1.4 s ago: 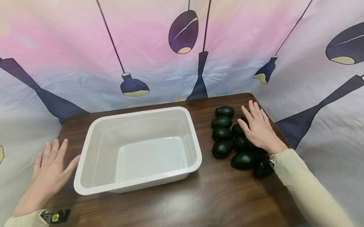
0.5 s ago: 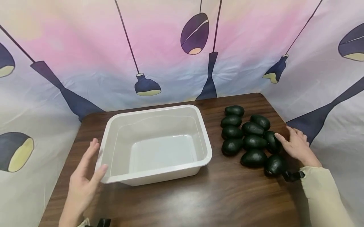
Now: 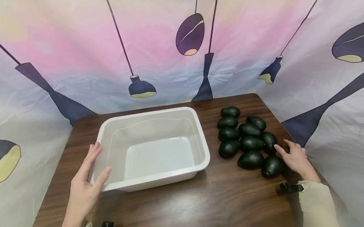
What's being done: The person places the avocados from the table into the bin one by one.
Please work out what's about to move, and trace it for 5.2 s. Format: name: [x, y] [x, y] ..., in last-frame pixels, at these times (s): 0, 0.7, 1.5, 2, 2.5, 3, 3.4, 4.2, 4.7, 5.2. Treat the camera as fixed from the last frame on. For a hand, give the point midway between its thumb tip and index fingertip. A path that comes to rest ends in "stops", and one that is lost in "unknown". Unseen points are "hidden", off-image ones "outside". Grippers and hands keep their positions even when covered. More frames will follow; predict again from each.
dark green avocado: [269, 142] [269, 142] [269, 141] [270, 141] [274, 138] [271, 134] [266, 131] [260, 127] [257, 126] [255, 126]
right hand: [277, 143] [271, 141] [267, 137] [270, 138] [275, 135] [272, 131] [267, 128] [260, 126] [256, 125] [255, 125]

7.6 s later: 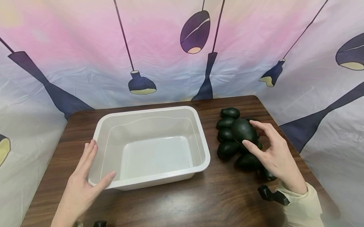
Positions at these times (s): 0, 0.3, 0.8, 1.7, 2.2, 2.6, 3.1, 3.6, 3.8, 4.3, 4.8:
dark green avocado: [245, 132] [242, 133] [238, 135] [230, 135] [225, 136] [223, 138] [218, 140] [214, 142] [212, 142] [210, 142] [207, 141]
right hand: [243, 132] [241, 133] [237, 135] [229, 138] [223, 139] [221, 140] [216, 142] [212, 143] [211, 144] [208, 143] [205, 142]

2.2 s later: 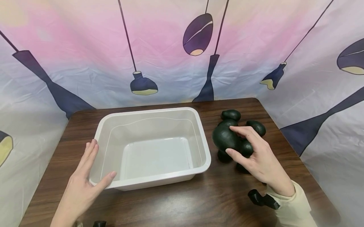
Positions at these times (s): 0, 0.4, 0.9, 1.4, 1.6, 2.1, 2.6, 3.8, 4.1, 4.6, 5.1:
dark green avocado: [226, 138] [224, 140] [219, 142] [215, 143] [213, 143] [211, 143] [208, 143] [201, 145] [200, 146] [198, 148] [146, 159]
right hand: [225, 141] [223, 142] [218, 143] [214, 145] [212, 145] [209, 145] [206, 144] [196, 145] [194, 146] stops

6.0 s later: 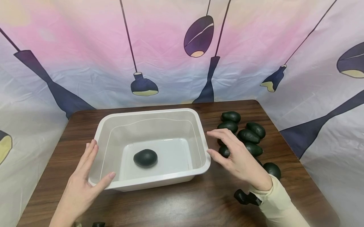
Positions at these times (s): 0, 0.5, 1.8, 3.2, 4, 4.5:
right hand: [204, 143] [210, 142] [217, 140] [216, 143] [217, 146] [218, 149]

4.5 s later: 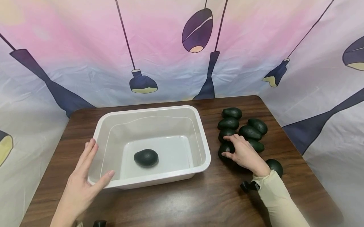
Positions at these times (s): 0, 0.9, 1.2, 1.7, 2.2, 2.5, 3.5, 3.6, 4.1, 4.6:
dark green avocado: [227, 150] [227, 150] [227, 149] [228, 145] [229, 141] [228, 139] [227, 133] [226, 133] [224, 133] [219, 133]
right hand: [219, 146] [221, 150] [221, 149] [222, 144] [222, 139] [221, 138] [220, 134] [219, 134] [216, 133] [212, 133]

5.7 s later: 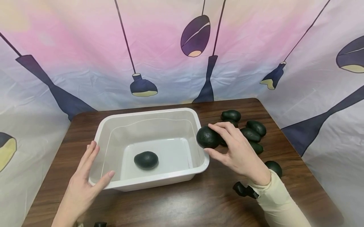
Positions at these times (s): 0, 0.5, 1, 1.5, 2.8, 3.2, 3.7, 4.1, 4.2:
dark green avocado: [209, 137] [206, 137] [203, 138] [199, 139] [145, 172] stops
right hand: [203, 138] [199, 139] [196, 140] [193, 141] [187, 142] [190, 142] [200, 141] [211, 142] [214, 141]

